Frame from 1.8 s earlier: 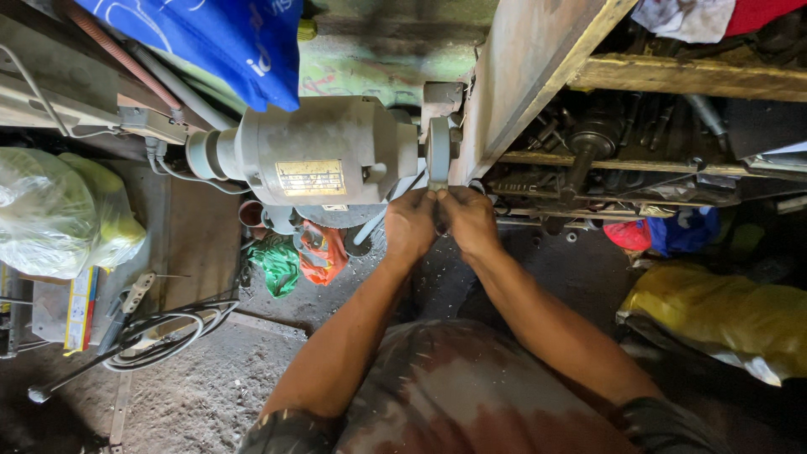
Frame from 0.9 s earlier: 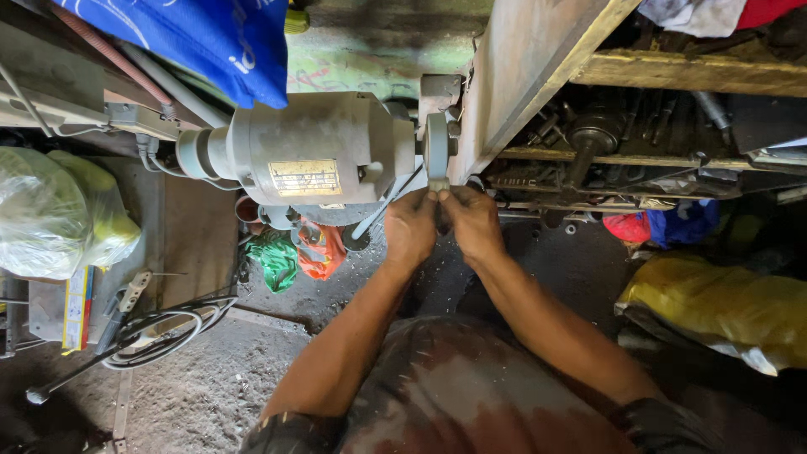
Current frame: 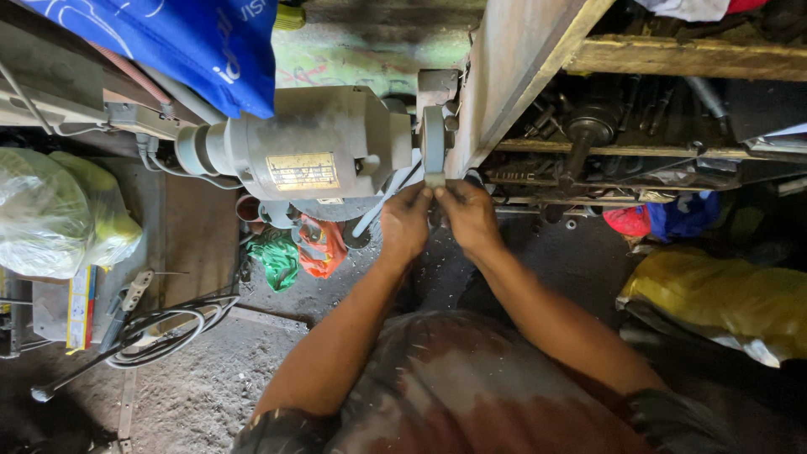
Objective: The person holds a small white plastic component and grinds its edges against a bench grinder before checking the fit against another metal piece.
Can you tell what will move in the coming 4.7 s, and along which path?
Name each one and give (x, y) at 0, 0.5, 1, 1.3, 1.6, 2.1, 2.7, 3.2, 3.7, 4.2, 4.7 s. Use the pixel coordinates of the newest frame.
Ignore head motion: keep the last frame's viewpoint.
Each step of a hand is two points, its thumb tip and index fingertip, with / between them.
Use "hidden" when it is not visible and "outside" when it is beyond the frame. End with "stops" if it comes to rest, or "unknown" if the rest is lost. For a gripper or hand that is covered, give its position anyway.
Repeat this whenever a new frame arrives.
small white plastic bushing: (434, 180) (432, 178) (433, 179) (438, 181) (437, 178) (438, 178) (441, 179) (439, 183) (435, 179) (439, 196) (409, 220)
left hand: (434, 191)/(433, 185) (429, 182)/(430, 180) (432, 188)/(434, 184) (433, 192)/(434, 187) (433, 184)/(433, 184) (433, 182)/(434, 183) (438, 188)/(440, 185) (440, 194)/(441, 185) (430, 186)/(431, 182) (430, 212)/(433, 197) (399, 256)/(391, 238)
right hand: (434, 188)/(432, 188) (431, 182)/(429, 186) (433, 189)/(432, 189) (438, 192)/(434, 192) (439, 184)/(437, 186) (438, 184)/(435, 186) (441, 188)/(436, 186) (440, 195)/(436, 191) (434, 186)/(433, 188) (435, 211)/(434, 197) (427, 225)/(423, 221)

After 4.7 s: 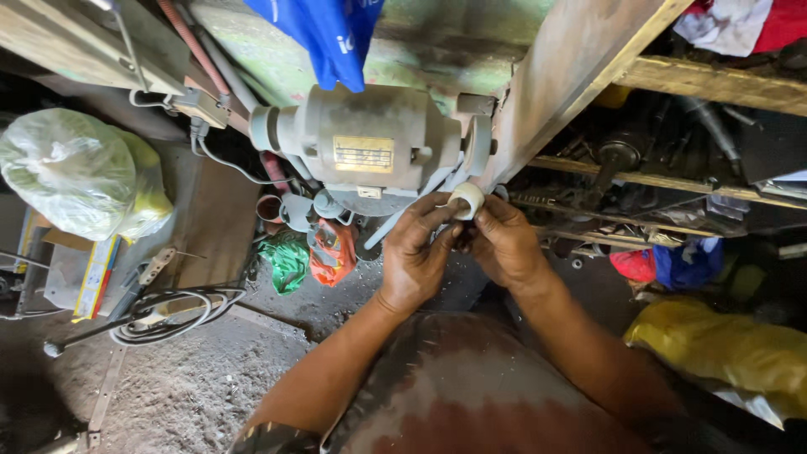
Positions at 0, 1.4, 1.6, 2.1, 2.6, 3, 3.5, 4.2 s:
small white plastic bushing: (465, 201) (475, 185) (473, 186) (477, 190) (485, 203) (481, 190) (418, 191) (378, 193)
left hand: (459, 226)/(457, 206) (469, 189)/(468, 189) (469, 191)/(470, 189) (475, 199)/(475, 191) (479, 222)/(473, 199) (478, 220)/(461, 191) (427, 231)/(392, 173) (384, 236)/(332, 181)
right hand: (475, 212)/(472, 209) (471, 190)/(471, 192) (472, 194)/(471, 196) (476, 198)/(474, 195) (494, 213)/(487, 206) (499, 199)/(488, 191) (440, 212)/(429, 205) (405, 214)/(398, 191)

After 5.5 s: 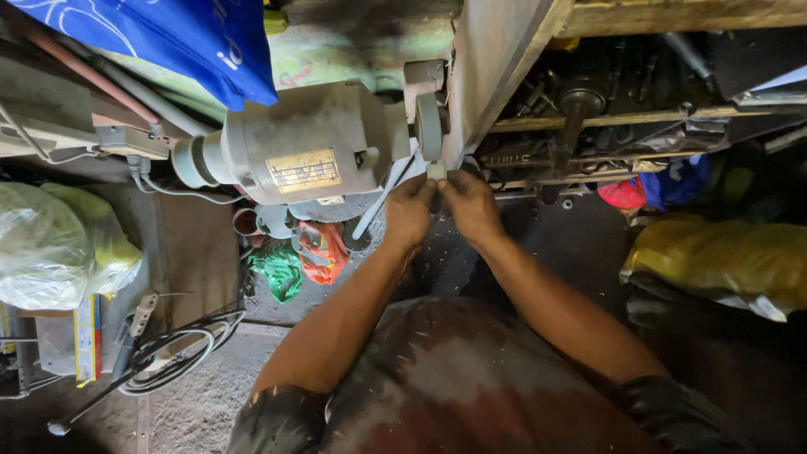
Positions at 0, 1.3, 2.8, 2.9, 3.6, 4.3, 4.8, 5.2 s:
small white plastic bushing: (436, 172) (432, 166) (431, 225) (429, 230) (420, 192) (296, 218) (239, 256) (209, 268)
left hand: (440, 177)/(436, 173) (432, 173)/(432, 171) (335, 207)/(318, 199) (334, 205)/(322, 202) (328, 220)/(321, 212) (291, 276)/(245, 220) (245, 301)/(189, 238) (200, 313)/(162, 261)
right hand: (435, 179)/(435, 176) (433, 174)/(430, 171) (429, 238)/(431, 230) (431, 240)/(431, 232) (440, 196)/(424, 187) (346, 195)/(323, 199) (274, 245)/(250, 221) (253, 275)/(233, 250)

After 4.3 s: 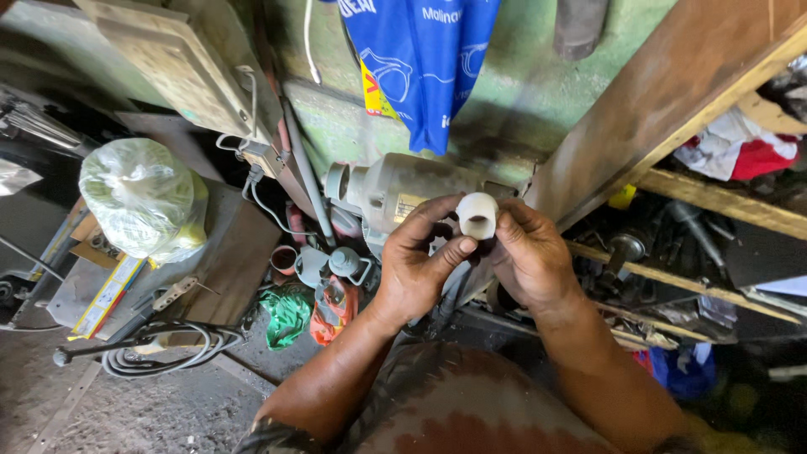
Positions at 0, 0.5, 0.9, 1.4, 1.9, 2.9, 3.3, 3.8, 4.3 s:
small white plastic bushing: (477, 216) (447, 219) (430, 217) (494, 265) (512, 265) (501, 252) stops
left hand: (473, 242)/(460, 200) (443, 244)/(430, 196) (420, 238)/(413, 201) (484, 260)/(486, 248) (510, 272)/(505, 263) (500, 255)/(498, 255) stops
right hand: (503, 218)/(484, 216) (467, 222)/(458, 204) (444, 235)/(439, 216) (492, 281)/(492, 275) (505, 270)/(505, 268) (497, 254)/(495, 256) (503, 257)/(499, 257) (501, 259)/(499, 259) (495, 256)/(495, 259)

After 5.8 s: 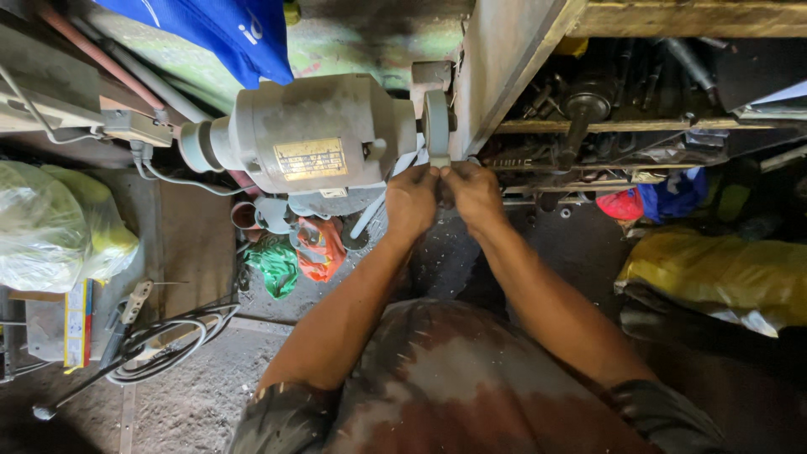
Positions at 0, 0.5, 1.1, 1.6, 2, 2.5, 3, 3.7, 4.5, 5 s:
small white plastic bushing: (439, 161) (441, 164) (446, 184) (448, 178) (445, 178) (438, 164) stops
left hand: (439, 169)/(437, 169) (443, 172)/(444, 167) (448, 202)/(445, 187) (444, 205)/(441, 186) (442, 193)/(436, 184) (435, 171)/(437, 169) stops
right hand: (438, 169)/(438, 172) (442, 172)/(438, 173) (453, 203)/(450, 190) (466, 191)/(454, 179) (445, 190)/(446, 186) (438, 172)/(440, 170) stops

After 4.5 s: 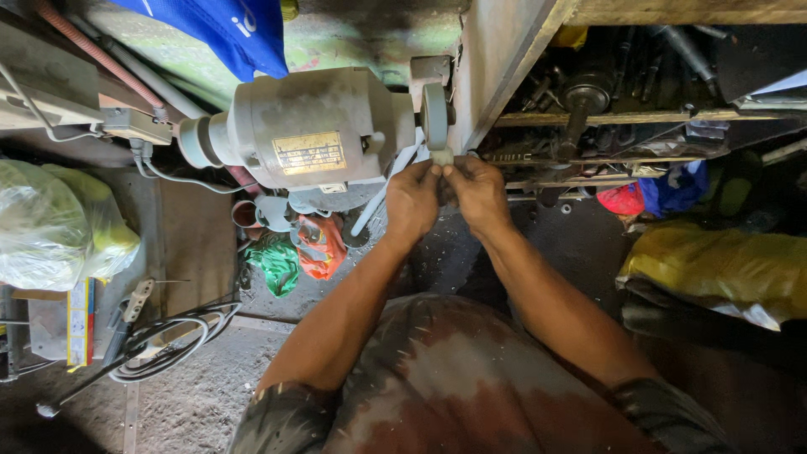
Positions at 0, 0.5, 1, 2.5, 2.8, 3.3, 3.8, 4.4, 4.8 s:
small white plastic bushing: (441, 158) (440, 158) (438, 158) (441, 156) (440, 157) (451, 169) (249, 188) (189, 215) (331, 201)
left hand: (440, 168)/(444, 164) (438, 166)/(439, 164) (436, 164)/(437, 163) (439, 167)/(441, 166) (440, 167)/(442, 162) (411, 207)/(406, 178) (236, 206)/(263, 176) (168, 217)/(197, 209) (328, 238)/(322, 221)
right hand: (444, 167)/(441, 165) (439, 166)/(440, 166) (437, 166)/(438, 164) (438, 164)/(439, 163) (437, 166)/(437, 165) (467, 175)/(453, 179) (280, 202)/(292, 220) (201, 244)/(194, 225) (358, 214)/(357, 204)

